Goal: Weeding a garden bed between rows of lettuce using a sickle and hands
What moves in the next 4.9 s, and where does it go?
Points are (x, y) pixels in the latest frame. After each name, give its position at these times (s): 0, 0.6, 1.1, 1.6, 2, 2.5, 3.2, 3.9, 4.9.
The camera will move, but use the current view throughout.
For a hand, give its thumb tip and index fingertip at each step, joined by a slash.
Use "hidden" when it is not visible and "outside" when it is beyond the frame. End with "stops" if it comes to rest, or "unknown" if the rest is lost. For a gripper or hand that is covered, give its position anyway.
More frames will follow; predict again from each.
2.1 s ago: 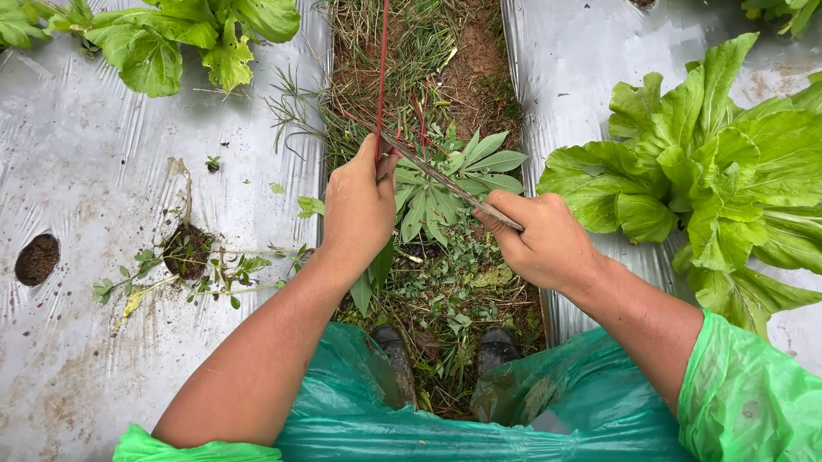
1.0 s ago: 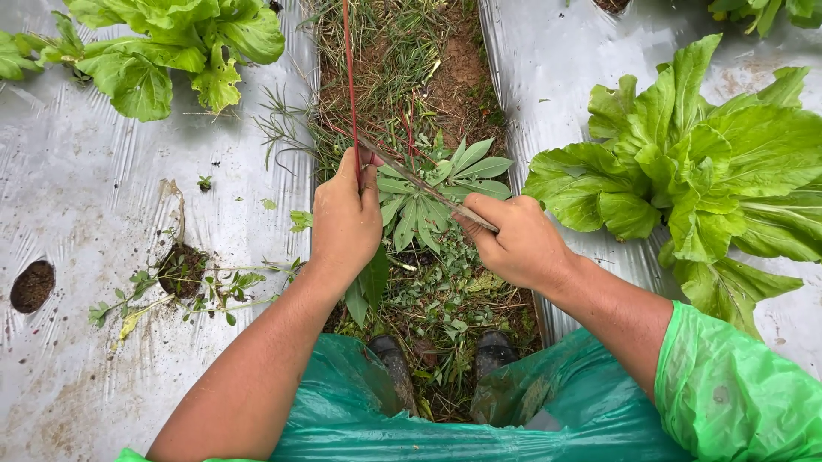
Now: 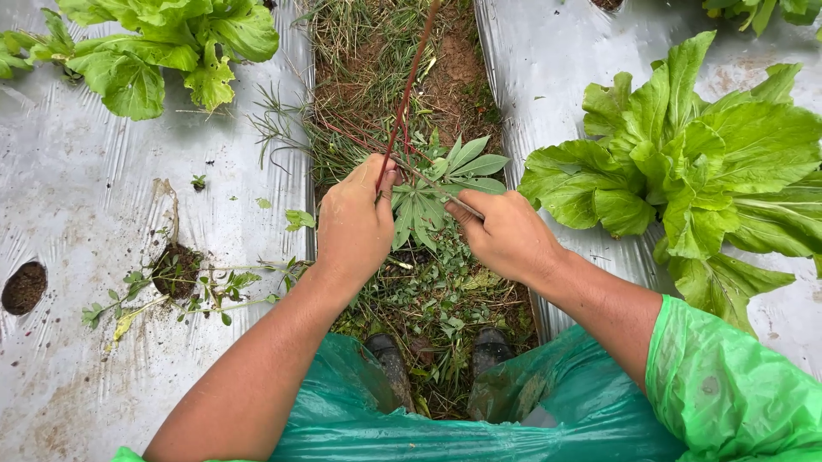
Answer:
curved sickle with wooden handle: (460, 203) (458, 211) (457, 210) (459, 213) (460, 216) (460, 208) (474, 191) (488, 180) (489, 178)
cassava leaf with long red stalk: (385, 164) (361, 162) (363, 162) (348, 160) (352, 159) (364, 161) (397, 174) (433, 201) (415, 200)
left hand: (386, 171)/(393, 183) (368, 173)/(380, 179) (370, 174)/(380, 182) (360, 170)/(367, 174) (361, 169)/(366, 179) (374, 170)/(377, 182) (403, 185)/(416, 197) (440, 205)/(443, 224) (432, 209)/(444, 227)
right hand: (461, 203)/(461, 226) (453, 212)/(464, 230) (453, 210)/(466, 233) (454, 212)/(465, 236) (453, 213)/(469, 239) (453, 207)/(472, 235) (454, 197)/(446, 189) (459, 200)/(456, 198) (459, 196)/(454, 193)

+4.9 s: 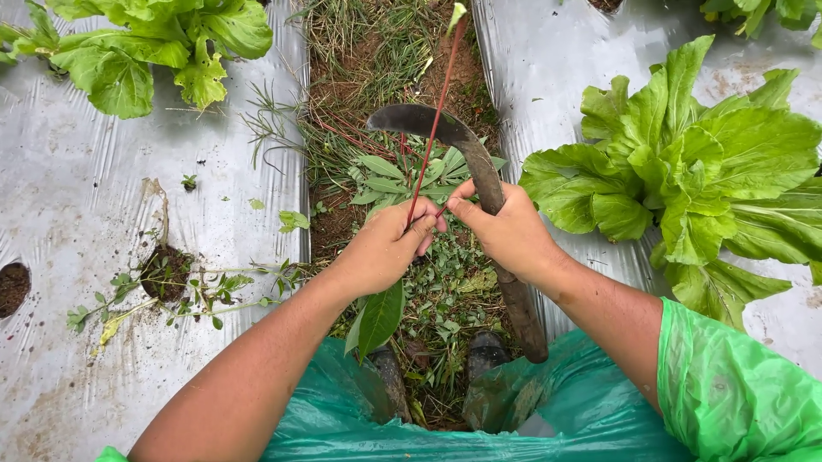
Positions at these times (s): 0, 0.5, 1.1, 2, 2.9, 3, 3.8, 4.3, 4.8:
curved sickle with wooden handle: (488, 184) (495, 180) (474, 200) (463, 214) (455, 206) (455, 205) (476, 185) (469, 189) (479, 187)
cassava leaf with long red stalk: (412, 205) (415, 205) (347, 162) (350, 164) (374, 173) (374, 172) (421, 213) (433, 220) (429, 214)
left hand: (430, 215)/(442, 233) (432, 214)/(441, 234) (359, 172)/(379, 176) (358, 171)/(374, 180) (382, 176)/(386, 190) (382, 177)/(386, 191) (426, 207)/(433, 226) (432, 221)/(431, 236) (437, 216)/(432, 235)
right hand: (457, 202)/(453, 199) (461, 199)/(456, 197) (461, 195)/(465, 229) (454, 211)/(471, 241) (447, 204)/(460, 240) (447, 200)/(458, 236) (450, 194)/(445, 200) (453, 195)/(452, 211) (444, 193)/(452, 208)

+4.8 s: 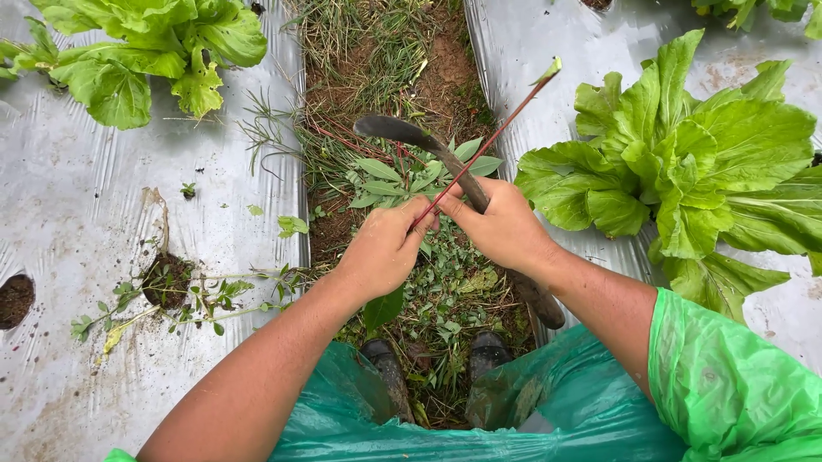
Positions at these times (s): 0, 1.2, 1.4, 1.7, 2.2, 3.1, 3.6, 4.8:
curved sickle with wooden handle: (470, 187) (455, 200) (456, 204) (452, 212) (450, 210) (459, 194) (461, 194) (474, 181)
cassava leaf with long red stalk: (421, 216) (334, 168) (333, 166) (334, 166) (349, 173) (412, 210) (422, 212) (351, 169)
left hand: (429, 217)/(425, 237) (347, 169)/(367, 177) (344, 173)/(364, 178) (347, 174)/(365, 180) (356, 177)/(371, 193) (418, 214)/(432, 223) (425, 216)/(433, 228) (359, 174)/(381, 179)
right hand: (436, 195)/(445, 210) (440, 194)/(449, 227) (441, 198)/(448, 228) (441, 208)/(444, 233) (443, 206)/(449, 237) (436, 195)/(438, 209) (445, 202)/(446, 210) (456, 184)/(458, 221)

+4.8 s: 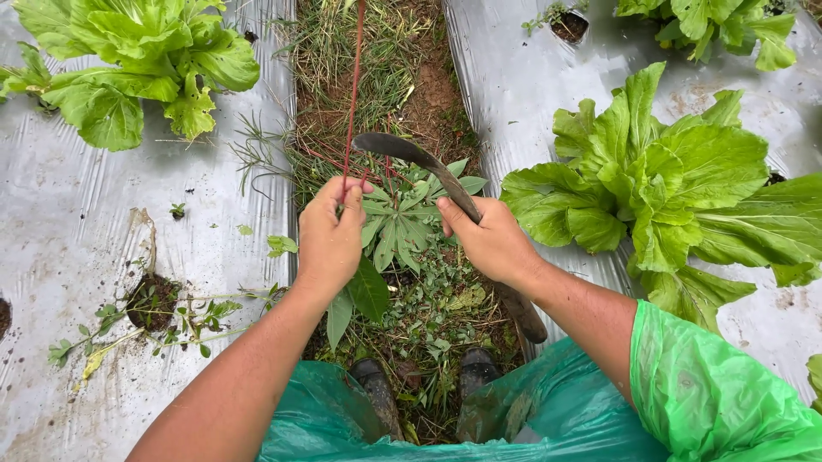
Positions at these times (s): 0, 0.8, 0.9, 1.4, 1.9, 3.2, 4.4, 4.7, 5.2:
curved sickle with wooden handle: (462, 199) (440, 224) (440, 224) (454, 207) (455, 212) (451, 213) (630, 273) (607, 302) (602, 283)
cassava leaf with long red stalk: (344, 187) (330, 188) (333, 193) (356, 200) (416, 235) (412, 228) (540, 245) (533, 254) (514, 249)
left hand: (352, 193)/(373, 198) (338, 191)/(353, 207) (340, 194)/(353, 209) (364, 208)/(381, 214) (424, 237)/(427, 252) (417, 235)/(421, 250) (553, 257)/(570, 252) (546, 260)/(563, 258) (530, 252)/(545, 249)
right hand: (445, 201)/(447, 237) (428, 224)/(457, 258) (429, 221)/(454, 259) (438, 212)/(442, 229) (429, 218)/(431, 236) (430, 226)/(434, 237) (626, 286)/(589, 284) (597, 313)/(571, 310) (604, 299)/(564, 290)

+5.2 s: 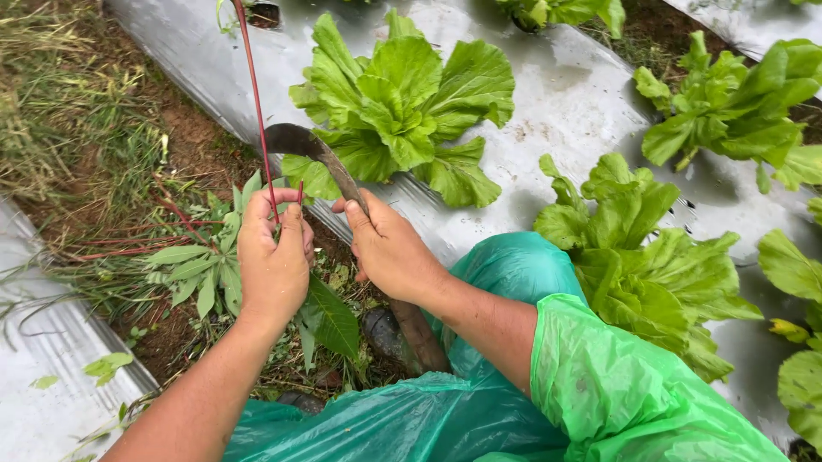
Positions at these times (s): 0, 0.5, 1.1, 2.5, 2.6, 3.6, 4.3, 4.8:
curved sickle with wooden handle: (352, 193) (202, 186) (187, 205) (203, 247) (208, 238) (225, 187) (217, 226) (214, 237)
cassava leaf with long red stalk: (275, 210) (78, 263) (40, 279) (73, 280) (86, 271) (146, 261) (42, 283) (85, 279)
left hand: (289, 204)/(301, 195) (96, 249)/(116, 241) (67, 271)/(74, 252) (96, 275)/(109, 265) (110, 267)/(128, 255) (168, 258)/(191, 256) (65, 273)/(92, 265) (100, 273)/(125, 274)
right hand: (356, 202)/(336, 216) (206, 193)/(191, 217) (158, 209)/(215, 234) (198, 255)/(229, 264) (209, 243)/(219, 258) (213, 223)/(213, 224) (200, 234)/(244, 239) (212, 243)/(237, 258)

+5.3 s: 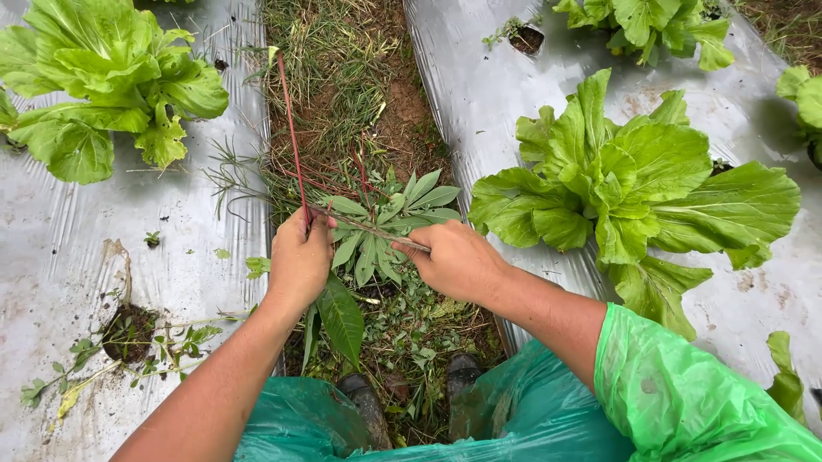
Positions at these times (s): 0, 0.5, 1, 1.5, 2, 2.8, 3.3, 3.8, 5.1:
curved sickle with wooden handle: (405, 240) (406, 238) (416, 218) (421, 212) (419, 218) (424, 222) (416, 236) (417, 235) (422, 222)
cassava leaf with long red stalk: (306, 216) (326, 222) (375, 247) (360, 235) (362, 241) (307, 214) (314, 217) (342, 226) (377, 249)
left hand: (321, 220)/(338, 232) (337, 222)/(359, 235) (394, 245)/(411, 261) (370, 237)/(387, 250) (378, 248)/(390, 262) (321, 213)/(342, 220) (326, 218)/(342, 230) (355, 228)/(369, 242) (380, 249)/(387, 268)
right hand: (406, 242)/(415, 270) (412, 244)/(415, 266) (385, 221)/(381, 230) (406, 216)/(415, 241) (398, 236)/(394, 236) (408, 219)/(443, 255) (414, 236)/(432, 267) (415, 234)/(431, 263) (405, 224)/(406, 232)

